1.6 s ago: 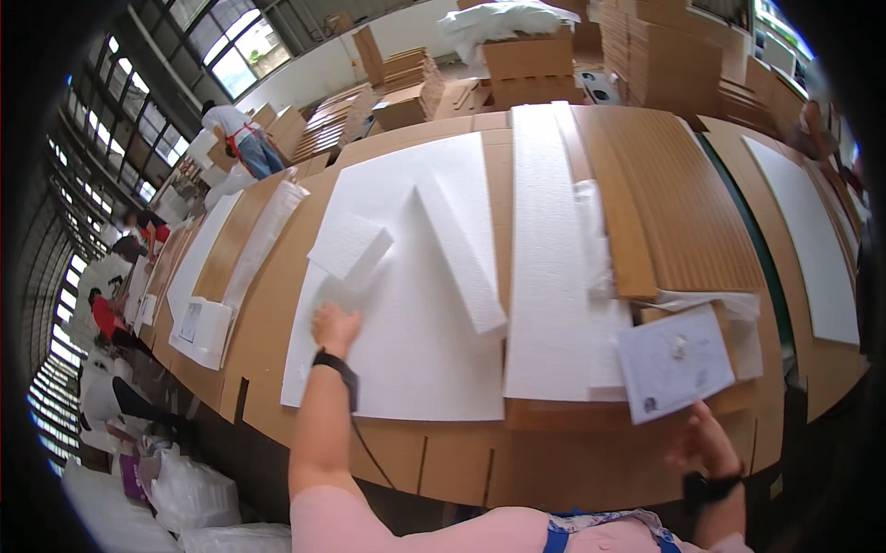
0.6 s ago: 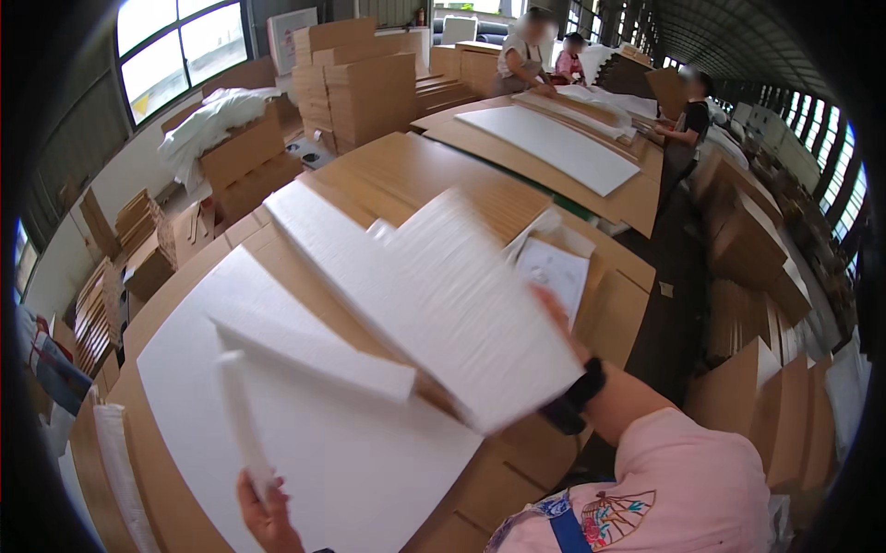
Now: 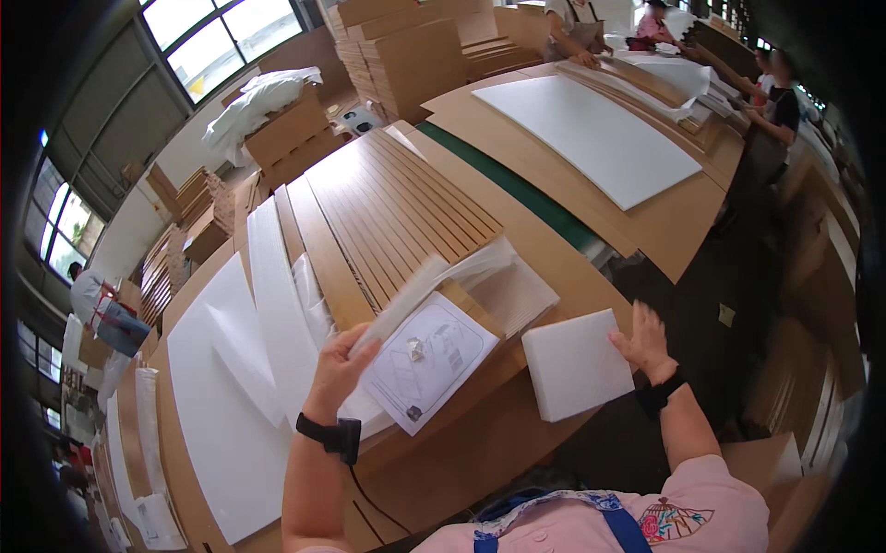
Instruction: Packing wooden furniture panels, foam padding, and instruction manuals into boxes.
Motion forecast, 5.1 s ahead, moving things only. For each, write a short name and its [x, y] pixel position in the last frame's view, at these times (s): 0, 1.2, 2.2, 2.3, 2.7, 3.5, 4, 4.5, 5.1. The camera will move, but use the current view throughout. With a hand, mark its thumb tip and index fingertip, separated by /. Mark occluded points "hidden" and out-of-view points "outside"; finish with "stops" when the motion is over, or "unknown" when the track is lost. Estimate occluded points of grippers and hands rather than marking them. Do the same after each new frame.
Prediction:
bagged instruction manual: [426, 359] [466, 368] [438, 353] stops
square white foam block: [577, 365] [559, 305] [559, 305] [559, 305] [572, 276] [518, 291] [522, 275] stops
small flat white foam piece: [399, 306] [498, 298] [414, 302] stops
long white foam bar: [246, 362] [246, 362] [246, 362] [246, 362] [246, 362] [246, 362] [240, 384] [345, 537] [473, 398]
left hand: [378, 343]/[381, 331] [443, 346]/[416, 329] [484, 379]/[462, 338] [487, 380]/[456, 341] [559, 349]/[548, 322] [364, 349]/[337, 342] [258, 418]/[242, 421] [528, 487]/[496, 468] [412, 444]/[445, 452]
right hand: [615, 334]/[625, 303] [505, 305]/[491, 303] [482, 225]/[470, 209] [550, 221]/[544, 212] [604, 241]/[587, 247] [548, 254]/[542, 233] [584, 269]/[573, 236] [521, 485]/[459, 452] [559, 386]/[554, 382]

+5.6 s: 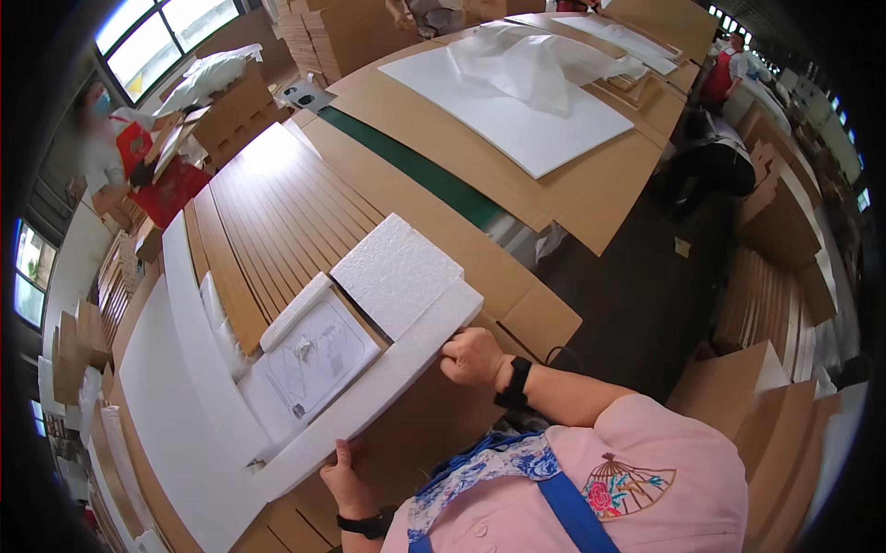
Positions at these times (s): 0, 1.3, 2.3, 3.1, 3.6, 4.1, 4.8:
long white foam bar: [371, 391] [377, 359] [377, 359] hidden hidden hidden hidden
translucent foam wrap sheet: [533, 66] [533, 66] [533, 66] [533, 60] [572, 49] [603, 35] [603, 35]
left hand: [343, 440]/[352, 441] [372, 425]/[365, 423] [613, 310]/[608, 309] [520, 113]/[497, 111] [606, 64]/[594, 58] [638, 89]/[629, 91] [609, 79]/[599, 80]
right hand: [448, 359]/[454, 359] [437, 366]/[433, 369] [858, 302]/[855, 296] [713, 114]/[706, 113] [576, 59]/[576, 60] [647, 51]/[644, 55] [638, 61]/[636, 61]

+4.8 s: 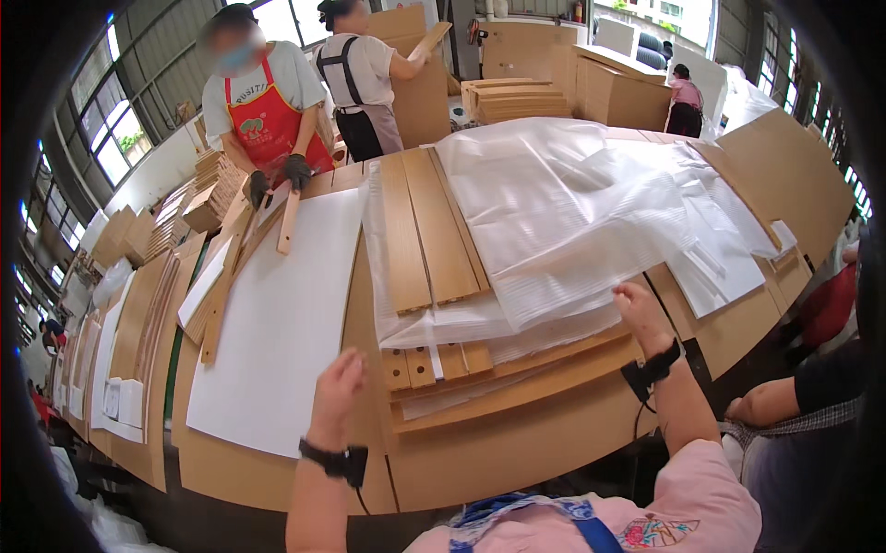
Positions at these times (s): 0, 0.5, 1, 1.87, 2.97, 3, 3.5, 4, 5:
left hand: [354, 362]/[356, 351] [398, 286]/[385, 291] [376, 378]/[355, 365] [351, 539]/[358, 536] [298, 484]/[316, 483] [294, 487]/[312, 487] [331, 467]/[340, 465] [349, 456]/[363, 467] [433, 496]/[429, 493]
right hand: [615, 296]/[612, 292] [677, 346]/[673, 343] [565, 403]/[556, 401] [442, 517]/[435, 516] [460, 451]/[458, 448] [462, 452]/[461, 450] [448, 467]/[446, 464] [481, 451]/[470, 438] [482, 456]/[467, 434]

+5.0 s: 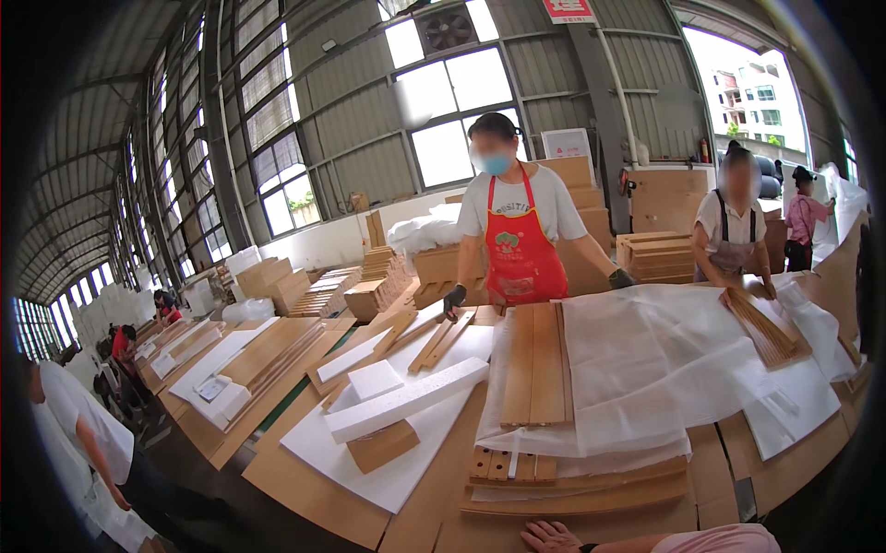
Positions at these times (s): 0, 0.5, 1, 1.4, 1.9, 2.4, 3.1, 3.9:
right hand: outside/[525, 533] outside/[531, 533] [547, 550]/[537, 532] [551, 551]/[538, 536] outside outside outside outside

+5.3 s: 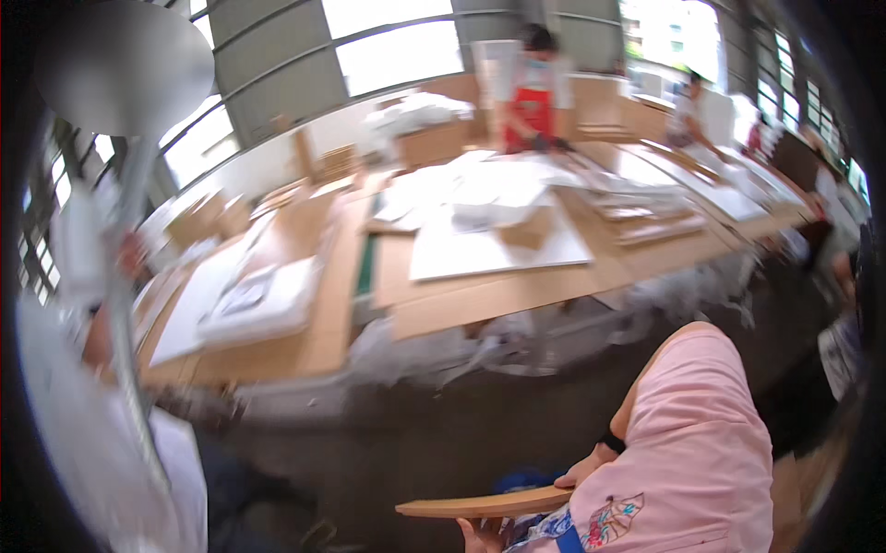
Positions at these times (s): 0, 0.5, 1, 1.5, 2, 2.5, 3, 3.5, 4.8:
long wooden plank: [485, 507] [639, 277] [659, 190] [584, 189] [580, 197] [597, 227] [591, 220] stops
long wooden plank: [487, 499] [625, 292] [661, 193] [642, 189] [621, 197] [625, 190] stops
long white foam bar: [511, 210] [511, 210] [511, 210] [511, 210] [511, 210] [511, 210] [511, 210] [483, 178] [527, 165]
short white foam strip: hidden hidden hidden hidden hidden hidden hidden [523, 187] [634, 197]
left hand: [465, 515]/[494, 512] [601, 282]/[611, 286] [646, 202]/[648, 207] [565, 214]/[562, 219] [568, 233]/[561, 234] [576, 253]/[564, 257] [529, 219]/[515, 193] [499, 220]/[471, 215] [629, 188]/[622, 188]
right hand: [563, 512]/[552, 498] [685, 401]/[674, 358] [688, 254]/[683, 232] [629, 183]/[631, 179] [598, 179]/[595, 173] [629, 190]/[626, 191] [664, 199]/[659, 201] [627, 285]/[621, 295] [663, 195]/[654, 197]

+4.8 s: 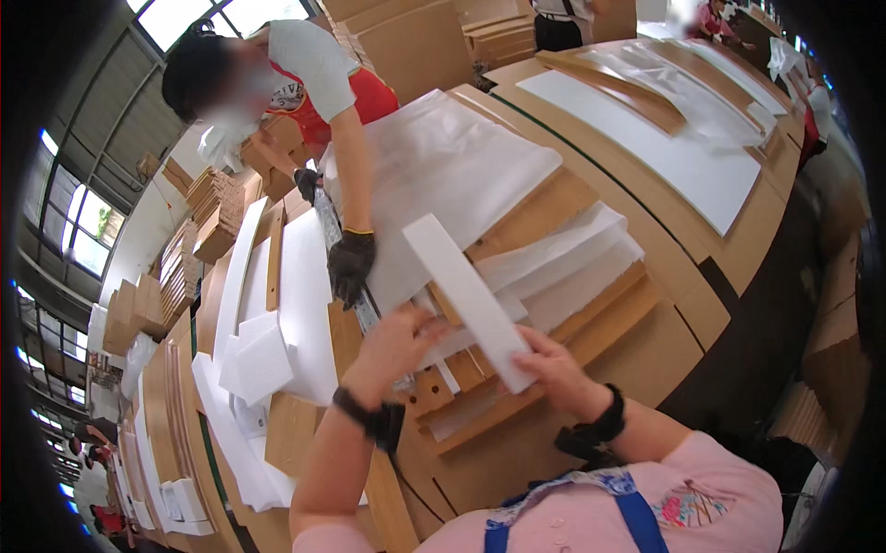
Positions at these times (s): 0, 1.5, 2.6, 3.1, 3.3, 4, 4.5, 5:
long wooden plank: [363, 429] [363, 429] [350, 420] [316, 307] [379, 291] [407, 207] [394, 223] [381, 229]
short white foam strip: [468, 301] [414, 300] [398, 281] stops
left hand: [436, 328]/[426, 319] [391, 294]/[379, 274] [379, 466]/[342, 447] [325, 346]/[358, 323] [371, 315]/[399, 301] [450, 308]/[419, 278] [442, 311]/[409, 280] [300, 464]/[284, 457]
right hand: [515, 360]/[501, 336] [452, 271]/[458, 278] [447, 411]/[437, 404] [430, 455]/[420, 385] [494, 410]/[478, 338] [431, 264]/[443, 229] [434, 271]/[431, 253] [397, 284]/[388, 277]

